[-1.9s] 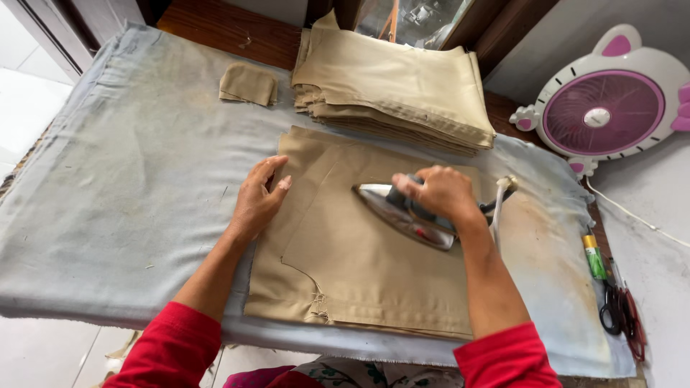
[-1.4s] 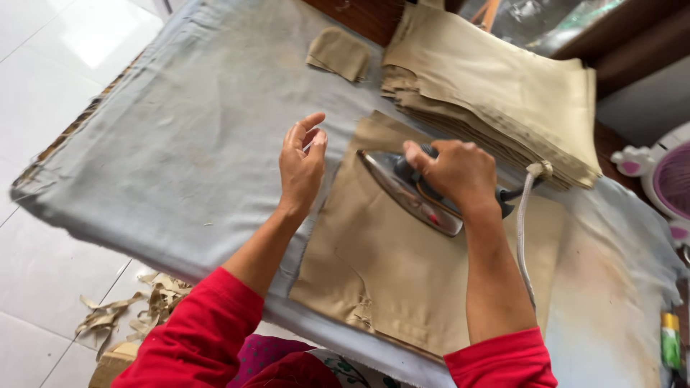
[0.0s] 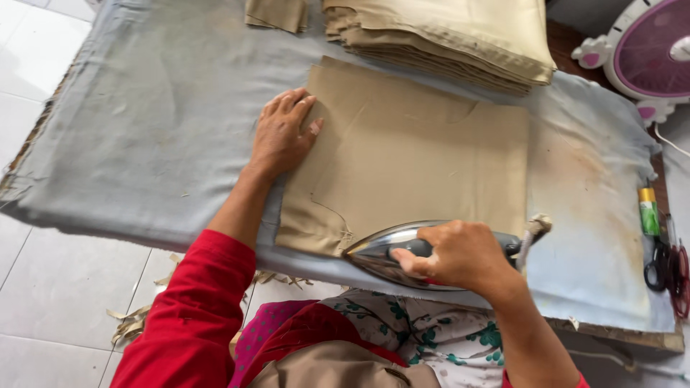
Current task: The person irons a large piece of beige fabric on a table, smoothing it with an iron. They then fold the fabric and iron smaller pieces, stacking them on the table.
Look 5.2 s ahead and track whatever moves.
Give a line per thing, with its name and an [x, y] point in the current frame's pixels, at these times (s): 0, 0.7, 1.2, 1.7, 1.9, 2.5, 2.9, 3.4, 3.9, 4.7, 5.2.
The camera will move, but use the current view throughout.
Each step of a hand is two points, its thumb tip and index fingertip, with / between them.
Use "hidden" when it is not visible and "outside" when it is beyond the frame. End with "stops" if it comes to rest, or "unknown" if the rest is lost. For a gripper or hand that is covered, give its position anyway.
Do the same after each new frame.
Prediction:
gray and chrome electric iron: [423, 255] [443, 266] [507, 251] [396, 251] [419, 256] [479, 277] [418, 255] [468, 238] [443, 270] [381, 255] [514, 260]
left hand: [322, 125]/[312, 99] [316, 121]/[308, 99] [314, 125]/[309, 100] [309, 119]/[304, 97] [306, 119]/[303, 97] [310, 121]/[308, 100] [309, 117]/[307, 96] [312, 122]/[308, 100] [313, 123]/[309, 100] [310, 122]/[307, 100] [358, 262]/[372, 237]
right hand: [398, 259]/[423, 249] [412, 269]/[440, 264] [507, 221]/[518, 244] [353, 250]/[380, 244] [381, 253]/[401, 247] [449, 279]/[472, 278] [379, 266]/[405, 255] [453, 220]/[475, 227] [417, 278]/[441, 276] [339, 262]/[375, 253] [508, 232]/[523, 244]

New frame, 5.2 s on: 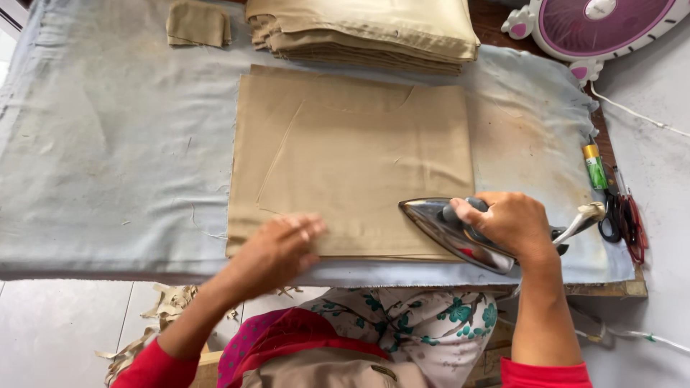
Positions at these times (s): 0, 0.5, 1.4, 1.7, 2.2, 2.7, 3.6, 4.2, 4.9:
gray and chrome electric iron: [466, 232] [465, 214] [467, 215] [459, 234] [357, 245] [424, 249] [388, 254] [407, 245] [421, 249]
left hand: [316, 257]/[325, 231] [326, 253]/[331, 247] [325, 220]/[325, 215] [318, 252]/[318, 248] [231, 203]/[233, 201] [239, 207]/[238, 204] [228, 209]/[233, 199] stops
right hand: [454, 205]/[474, 215] [453, 184]/[470, 193] [449, 178]/[465, 187] [443, 211]/[459, 214] [312, 253]/[342, 242] [399, 244]/[422, 242] [358, 240]/[392, 248] [380, 216]/[415, 230] [399, 221]/[431, 238]

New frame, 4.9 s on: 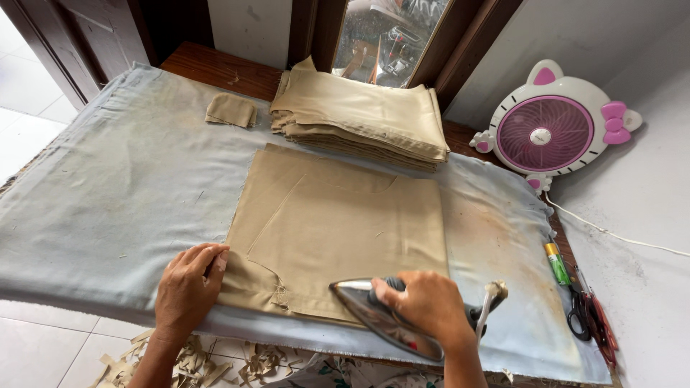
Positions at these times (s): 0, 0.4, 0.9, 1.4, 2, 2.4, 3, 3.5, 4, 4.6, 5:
gray and chrome electric iron: [394, 315] [388, 302] [332, 319] [355, 320] [357, 326] [358, 318] [402, 309] [399, 304] [388, 320] [345, 315] [419, 321]
left hand: [220, 259]/[226, 248] [220, 260]/[226, 248] [216, 253]/[224, 250] [212, 253]/[220, 249] [213, 253]/[222, 250] [212, 252]/[221, 250] [216, 254]/[223, 250] [219, 254]/[226, 250] [219, 255]/[226, 251] [311, 237]/[320, 231] [328, 249]/[339, 232]
right hand: [375, 283]/[404, 306] [369, 266]/[398, 289] [295, 305]/[337, 316] [325, 298]/[361, 313] [332, 311]/[374, 321] [335, 293]/[369, 302] [386, 274]/[415, 298] [387, 265]/[415, 291] [372, 303]/[414, 314] [315, 298]/[351, 305] [412, 295]/[433, 308]

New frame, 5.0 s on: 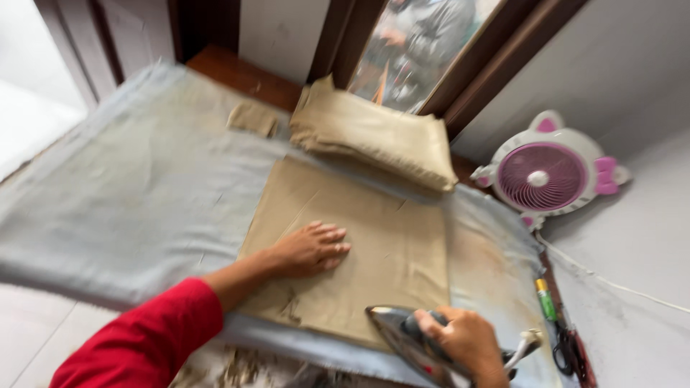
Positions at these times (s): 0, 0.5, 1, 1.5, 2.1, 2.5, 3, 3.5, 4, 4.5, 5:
gray and chrome electric iron: [423, 344] [343, 336] [377, 348] [380, 350] [302, 325] [300, 323] [305, 329] [359, 340] [419, 357] [424, 350] [426, 345]
left hand: [337, 264]/[348, 248] [330, 260]/[342, 242] [321, 272]/[336, 244] [284, 290]/[299, 258] [222, 261]/[228, 247] [212, 252]/[219, 242] [203, 249]/[212, 241] [204, 251]/[212, 243] [242, 284]/[253, 271] [313, 331]/[317, 321] [305, 323]/[311, 310]
right hand: [419, 318]/[436, 332] [327, 329]/[362, 335] [374, 332]/[400, 347] [377, 337]/[404, 344] [281, 301]/[323, 316] [286, 295]/[325, 314] [290, 301]/[330, 316] [353, 313]/[384, 332] [418, 327]/[444, 350] [412, 341]/[436, 348] [404, 335]/[423, 342]

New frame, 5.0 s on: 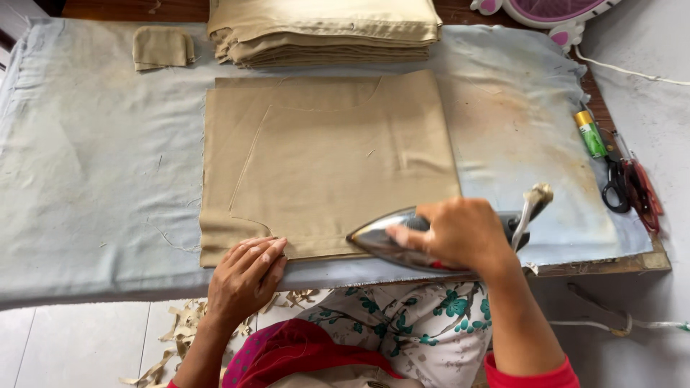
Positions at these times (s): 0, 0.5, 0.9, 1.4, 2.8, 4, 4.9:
gray and chrome electric iron: [426, 239] [385, 243] [362, 233] [339, 250] [436, 200] [402, 213] [429, 221]
left hand: [285, 258]/[286, 243] [273, 252]/[278, 240] [238, 226]/[249, 214] [253, 194]/[258, 188] [249, 191]/[255, 183] [246, 186]/[253, 179] [245, 184]/[250, 178]
right hand: [395, 238]/[425, 235] [347, 246]/[378, 239] [319, 226]/[357, 216] [299, 259]/[338, 243] [424, 171]/[453, 177] [380, 194]/[413, 198] [403, 199]/[439, 206]

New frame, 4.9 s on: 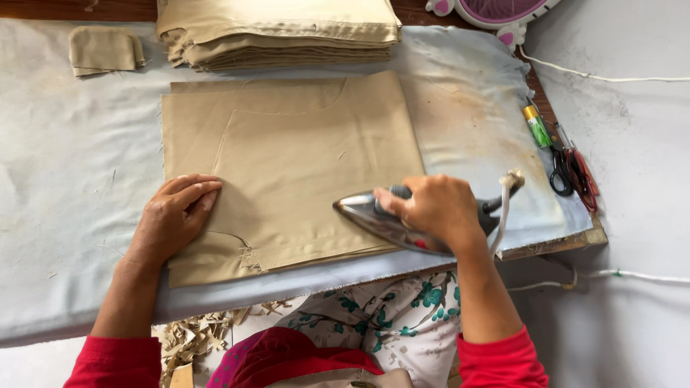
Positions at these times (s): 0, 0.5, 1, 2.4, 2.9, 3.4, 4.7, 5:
gray and chrome electric iron: [404, 218] [380, 207] [371, 242] [344, 226] [319, 233] [305, 245] [348, 252] [342, 241]
right hand: [378, 199]/[411, 203] [352, 187]/[381, 189] [344, 239]/[377, 227] [305, 214]/[345, 207] [281, 224]/[324, 215] [276, 236]/[318, 221] [338, 249]/[372, 237] [322, 228]/[361, 217]

